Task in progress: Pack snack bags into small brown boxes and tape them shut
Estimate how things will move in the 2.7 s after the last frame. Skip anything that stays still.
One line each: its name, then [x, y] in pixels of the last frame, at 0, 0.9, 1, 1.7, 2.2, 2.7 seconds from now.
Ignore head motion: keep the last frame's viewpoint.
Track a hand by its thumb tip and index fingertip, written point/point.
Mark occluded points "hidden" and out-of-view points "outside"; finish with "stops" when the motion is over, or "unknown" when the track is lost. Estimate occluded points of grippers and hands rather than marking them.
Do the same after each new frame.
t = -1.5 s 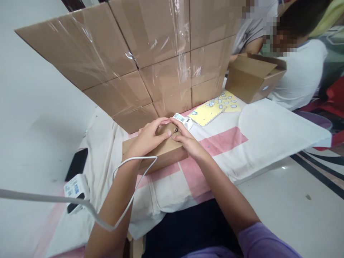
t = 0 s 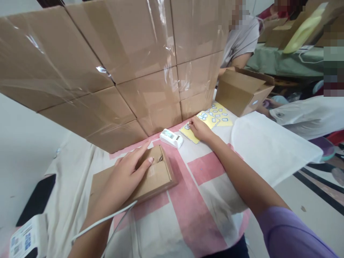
small brown cardboard box: [140, 179] [145, 177] [144, 177] [145, 174] stops
small blue-edged label sticker: [188, 126] [181, 153] [179, 155] [170, 165] stops
right hand: [190, 125]/[190, 126] [181, 152]/[183, 151] [178, 155]/[181, 155] [170, 163]/[173, 159] [176, 168]/[168, 165] [174, 172]/[166, 164]

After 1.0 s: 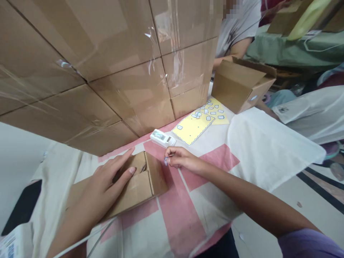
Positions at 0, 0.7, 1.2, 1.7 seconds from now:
small blue-edged label sticker: [166, 161] [157, 172] stops
right hand: [165, 162]/[169, 160] [156, 170]/[160, 165] [163, 175]/[155, 172] [161, 179]/[153, 170]

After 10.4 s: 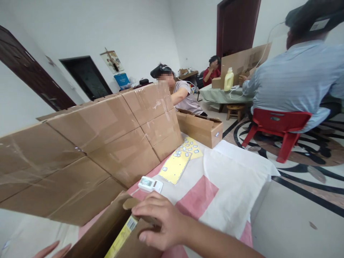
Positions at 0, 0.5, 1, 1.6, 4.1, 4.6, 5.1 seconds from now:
small brown cardboard box: [118, 233] [120, 251] [121, 256] [120, 254] hidden hidden [124, 252]
right hand: [133, 244]/[131, 215] [136, 250]/[133, 201] [154, 193]/[148, 190] [152, 179]/[153, 181] [151, 188]/[155, 180] [151, 183]/[158, 176] [152, 185]/[158, 180]

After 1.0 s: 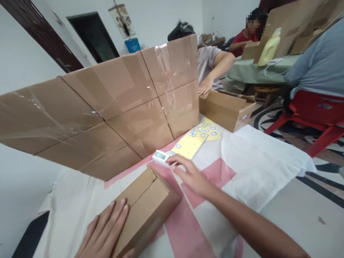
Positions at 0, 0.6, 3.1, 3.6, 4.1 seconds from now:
right hand: [173, 168]/[166, 163] [167, 154]/[168, 157] [165, 162]/[170, 155] [167, 157]/[173, 152] [166, 160]/[173, 156]

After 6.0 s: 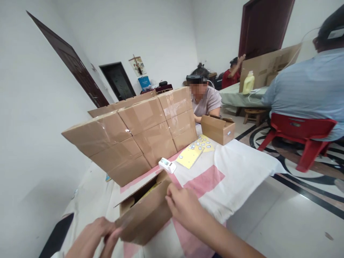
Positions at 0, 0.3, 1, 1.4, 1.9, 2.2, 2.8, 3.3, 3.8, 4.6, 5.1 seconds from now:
small brown cardboard box: [145, 211] [146, 210] [144, 204] [142, 206] [142, 206] [142, 206] [143, 206] [142, 210] [149, 203] stops
small blue-edged label sticker: hidden hidden hidden hidden hidden hidden hidden hidden hidden [190, 148] [173, 182]
right hand: [169, 200]/[169, 199] [156, 189]/[151, 178] [158, 186]/[152, 187] [157, 186]/[151, 186] [157, 186]/[149, 184] [157, 186]/[150, 185] [158, 189]/[150, 194] [161, 192]/[151, 197] [191, 156]/[186, 155] [189, 149]/[190, 149] [173, 183]/[175, 182]

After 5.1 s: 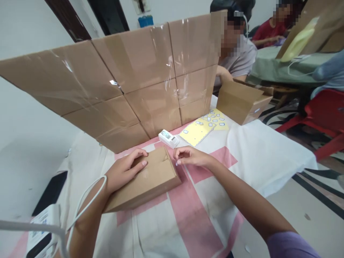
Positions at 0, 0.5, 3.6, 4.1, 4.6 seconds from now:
small brown cardboard box: hidden hidden [82, 121] [87, 113] [69, 122]
blue snack pack: [99, 142] [99, 142] [99, 142] [99, 133] [76, 133]
left hand: [146, 161]/[144, 158] [145, 162]/[143, 157] [94, 143]/[89, 141] [110, 138]/[105, 136] [83, 133]/[78, 131]
right hand: [176, 164]/[178, 161] [175, 168]/[177, 165] [70, 166]/[72, 164] [87, 117]/[92, 108] [70, 125]/[73, 121]

